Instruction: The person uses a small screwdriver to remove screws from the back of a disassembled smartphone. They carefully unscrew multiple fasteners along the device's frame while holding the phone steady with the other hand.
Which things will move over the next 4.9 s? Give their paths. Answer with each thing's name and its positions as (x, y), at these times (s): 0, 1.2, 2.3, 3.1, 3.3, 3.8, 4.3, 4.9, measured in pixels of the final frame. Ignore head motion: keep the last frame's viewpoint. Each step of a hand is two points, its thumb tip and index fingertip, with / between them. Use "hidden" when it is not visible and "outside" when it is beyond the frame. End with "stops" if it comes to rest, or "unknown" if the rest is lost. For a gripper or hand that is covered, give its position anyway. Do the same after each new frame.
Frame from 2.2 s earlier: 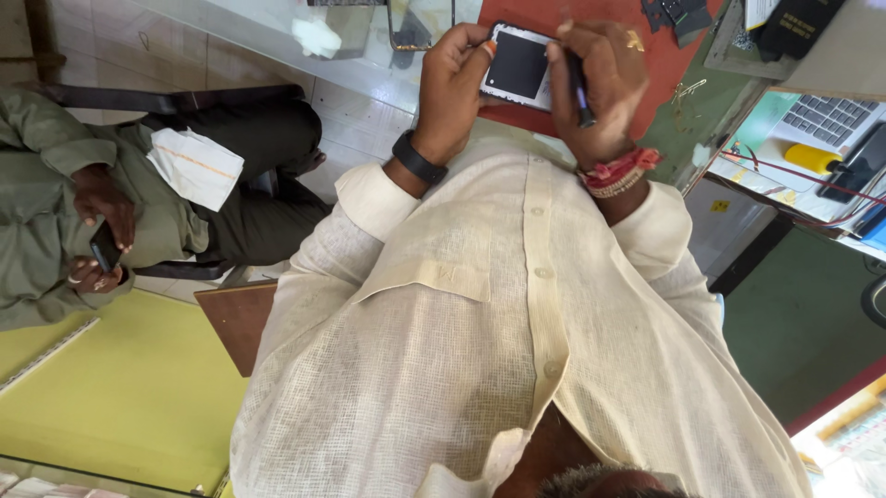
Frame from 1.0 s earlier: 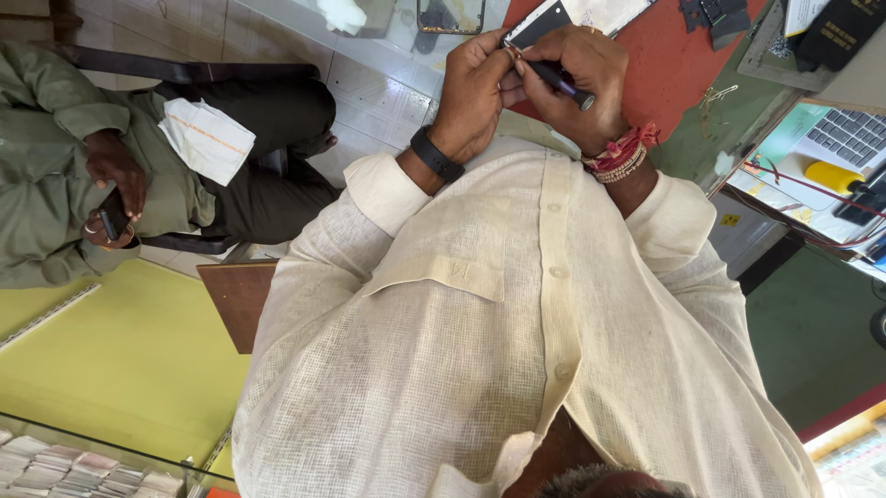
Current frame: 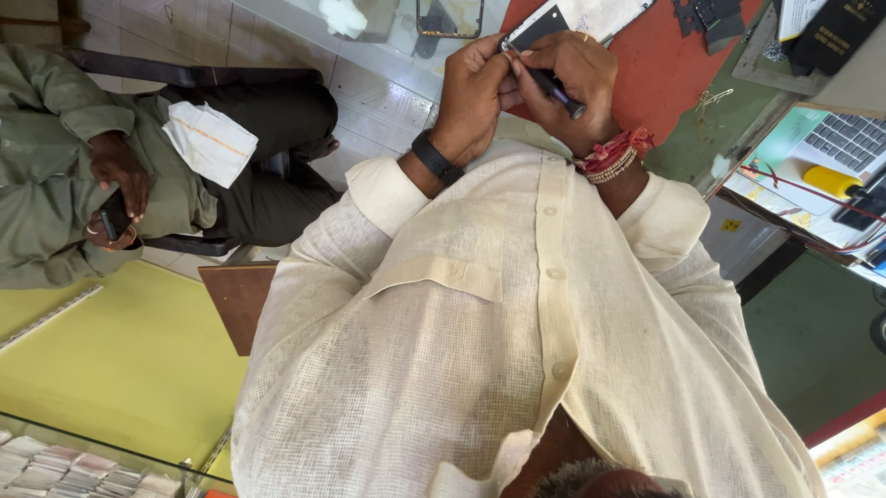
left hand: (510, 51)/(527, 54) (510, 53)/(530, 46) (508, 56)/(531, 40) stops

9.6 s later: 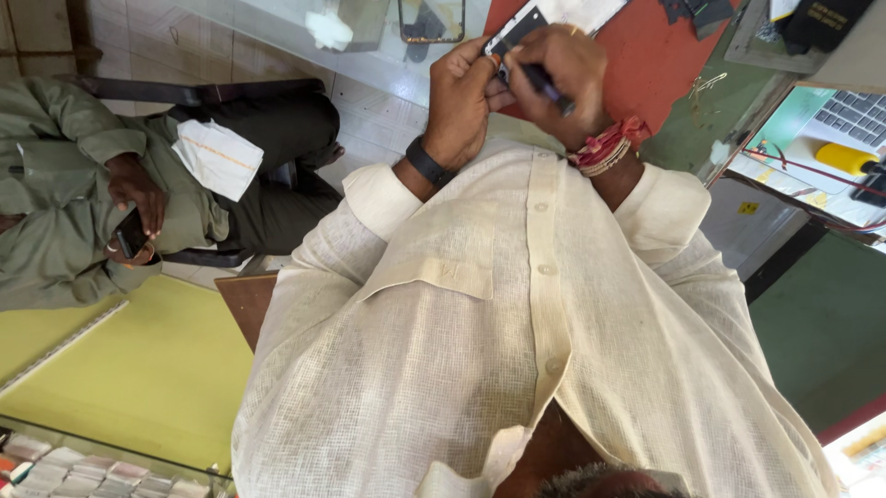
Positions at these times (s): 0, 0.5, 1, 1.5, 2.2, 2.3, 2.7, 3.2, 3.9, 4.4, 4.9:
disassembled smartphone: (552, 25) (548, 25) (558, 27) (563, 43) stops
small dark-handled screwdriver: (540, 80) (551, 69) (553, 73) (552, 88) (545, 91) (569, 73) (578, 67) (579, 64) (599, 45) (579, 68) (565, 77)
left hand: (491, 54)/(513, 39) (491, 52)/(510, 38) (491, 57)/(507, 31) (506, 60)/(526, 49) stops
right hand: (507, 58)/(517, 55) (516, 47)/(526, 44) (519, 45)/(534, 45) (519, 73)/(531, 63) (522, 74)/(528, 66) (535, 50)/(545, 47) (542, 47)/(547, 41) (543, 45)/(547, 41) (558, 25)/(562, 17) (547, 41)/(558, 40) (530, 58)/(540, 50)

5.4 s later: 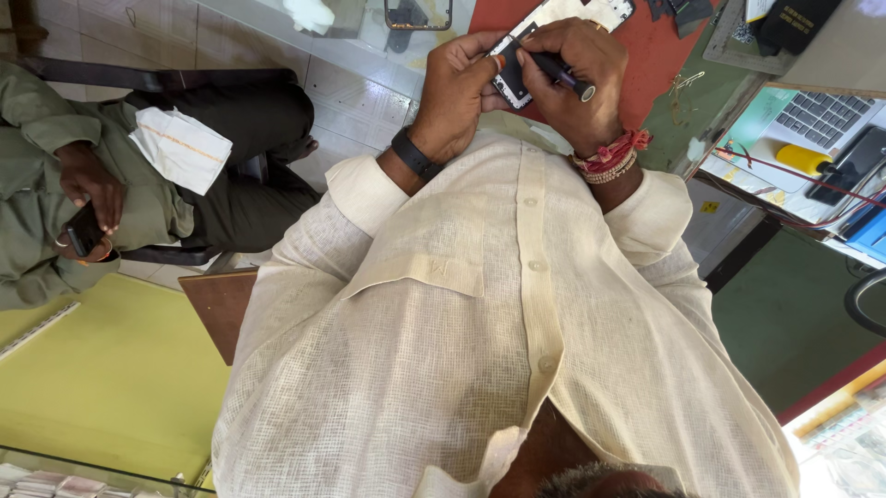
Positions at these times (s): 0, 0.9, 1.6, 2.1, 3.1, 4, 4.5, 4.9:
disassembled smartphone: (554, 39) (553, 34) (555, 52) (550, 56) stops
small dark-handled screwdriver: (555, 69) (555, 73) (600, 57) (577, 72) (601, 54) (581, 68) (564, 85) (595, 51)
left hand: (500, 54)/(516, 38) (505, 54)/(520, 31) (516, 63)/(526, 22) (514, 60)/(530, 41) stops
right hand: (521, 52)/(532, 44) (529, 43)/(537, 40) (555, 27)/(568, 21) (539, 52)/(548, 45) (566, 33)/(568, 33) (542, 46)/(554, 43) (536, 62)/(545, 56) (555, 36)/(561, 30)

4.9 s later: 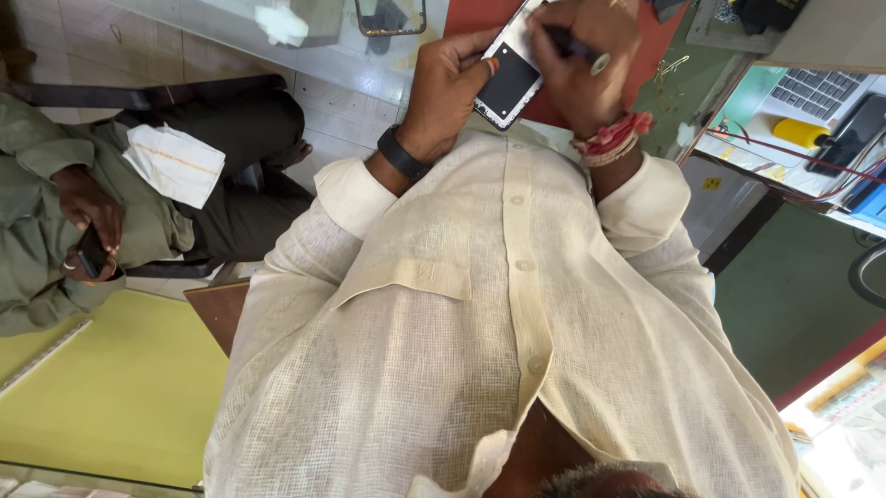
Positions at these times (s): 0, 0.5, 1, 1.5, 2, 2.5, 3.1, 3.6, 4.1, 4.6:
disassembled smartphone: (526, 51) (525, 52) (520, 68) (519, 70) (518, 66) (518, 72) (521, 66) (519, 67) (517, 69) (516, 62)
small dark-handled screwdriver: (570, 44) (549, 69) (572, 67) (565, 69) (569, 61) (570, 71) (597, 32) (554, 80) (570, 68) (581, 40)
left hand: (494, 64)/(506, 35) (494, 63)/(507, 36) (496, 57)/(510, 31) (494, 58)/(512, 36) (494, 59)/(513, 35) (498, 62)/(514, 37) (497, 57)/(511, 30) (497, 59)/(512, 29) (497, 62)/(510, 32) (509, 82)/(509, 26)
right hand: (530, 32)/(534, 25) (516, 46)/(523, 42) (522, 47)/(537, 40) (517, 47)/(528, 41) (518, 36)/(536, 38) (524, 37)/(571, 31) (545, 12)/(559, 12) (513, 56)/(518, 50) (525, 30)/(535, 37) (522, 31)/(554, 27)

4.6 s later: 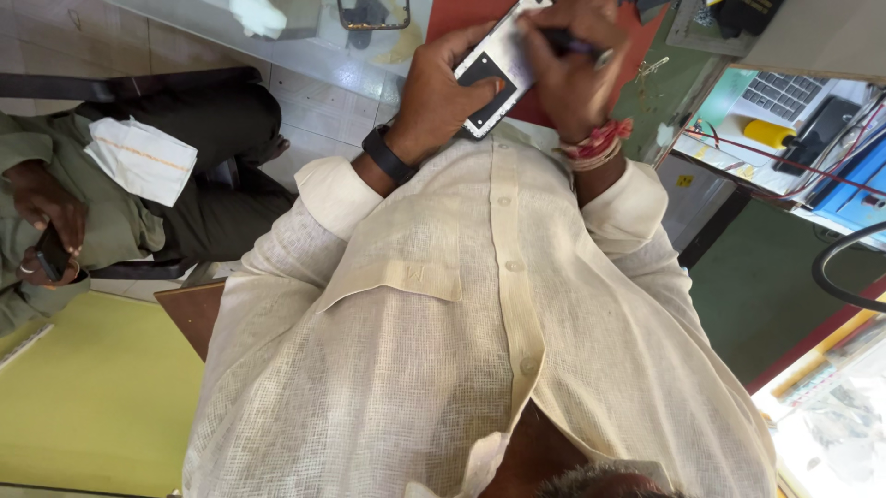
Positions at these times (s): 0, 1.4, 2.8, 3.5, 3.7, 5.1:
small dark-handled screwdriver: (570, 43) (580, 28) (587, 27) (578, 20) (578, 23) (544, 34)
left hand: (497, 83)/(497, 27) (505, 86)/(503, 34) (492, 57)/(498, 25) (488, 50)/(504, 25) (488, 50)/(504, 25) (493, 37)/outside
right hand: (512, 32)/(544, 29) (525, 8)/(535, 10) (543, 4)/outside (537, 3)/(541, 5) (538, 2)/(542, 6) (506, 16)/(513, 4)

